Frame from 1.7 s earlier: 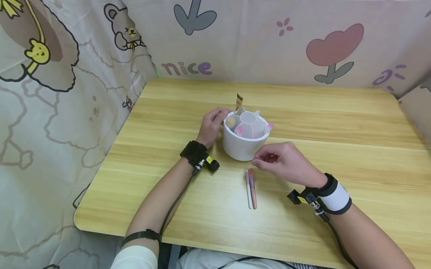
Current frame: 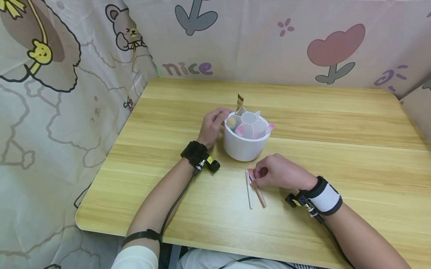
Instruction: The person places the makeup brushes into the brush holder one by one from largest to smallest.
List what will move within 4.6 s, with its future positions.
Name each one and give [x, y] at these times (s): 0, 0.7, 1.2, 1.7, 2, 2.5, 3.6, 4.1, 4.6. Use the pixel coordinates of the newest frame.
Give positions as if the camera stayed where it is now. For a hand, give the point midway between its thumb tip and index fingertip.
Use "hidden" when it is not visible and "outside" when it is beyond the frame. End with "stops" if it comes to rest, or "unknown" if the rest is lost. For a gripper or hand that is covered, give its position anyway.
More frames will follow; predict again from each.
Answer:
orange-bristled makeup brush with peach handle: [258, 190] [262, 181] [262, 179] [261, 176] [260, 172] [257, 168] [257, 160] [265, 151] [272, 144]
right hand: [259, 185] [263, 184] [263, 181] [261, 179] [258, 174] [257, 171] [259, 161] [270, 154] unknown

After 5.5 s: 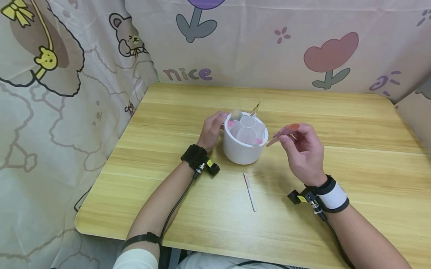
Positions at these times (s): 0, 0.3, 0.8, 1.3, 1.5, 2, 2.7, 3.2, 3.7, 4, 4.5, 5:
orange-bristled makeup brush with peach handle: [282, 134] [279, 132] [272, 129] [267, 132] [266, 134] [264, 134] stops
right hand: [288, 134] [286, 131] [279, 128] unknown

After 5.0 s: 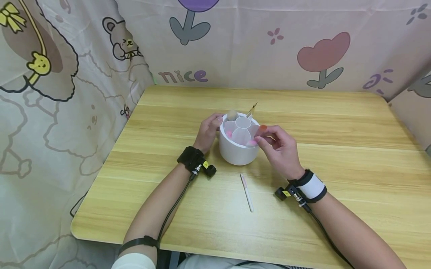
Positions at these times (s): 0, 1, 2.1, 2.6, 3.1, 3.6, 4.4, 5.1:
orange-bristled makeup brush with peach handle: [257, 135] [257, 136] [257, 137] [256, 138] [256, 144] stops
right hand: [263, 139] [262, 140] [263, 140] [262, 140] [264, 138] [269, 135] [262, 148] [255, 161]

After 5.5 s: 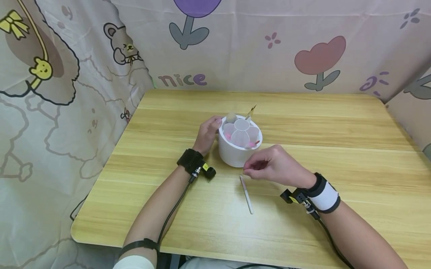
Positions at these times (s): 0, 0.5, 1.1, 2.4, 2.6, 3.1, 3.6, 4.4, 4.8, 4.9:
thin white makeup brush: [246, 195] [246, 195] [247, 196] [250, 190] [251, 190] [248, 185] [245, 182] [248, 178] [251, 172] [254, 169]
right hand: [250, 176] [245, 186] [245, 192] [246, 190] [247, 189] [245, 184] [243, 181] [247, 177] [252, 171] [255, 167]

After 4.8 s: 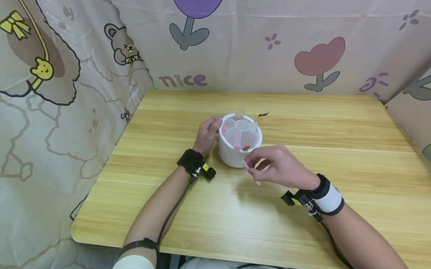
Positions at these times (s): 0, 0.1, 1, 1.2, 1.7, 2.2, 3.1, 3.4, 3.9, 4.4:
thin white makeup brush: [251, 173] [254, 170] [262, 154] [265, 150] [267, 145] [268, 140] [270, 131] [268, 131] [265, 132] [259, 136]
right hand: [252, 171] [254, 168] [266, 150] [269, 146] [272, 141] unknown

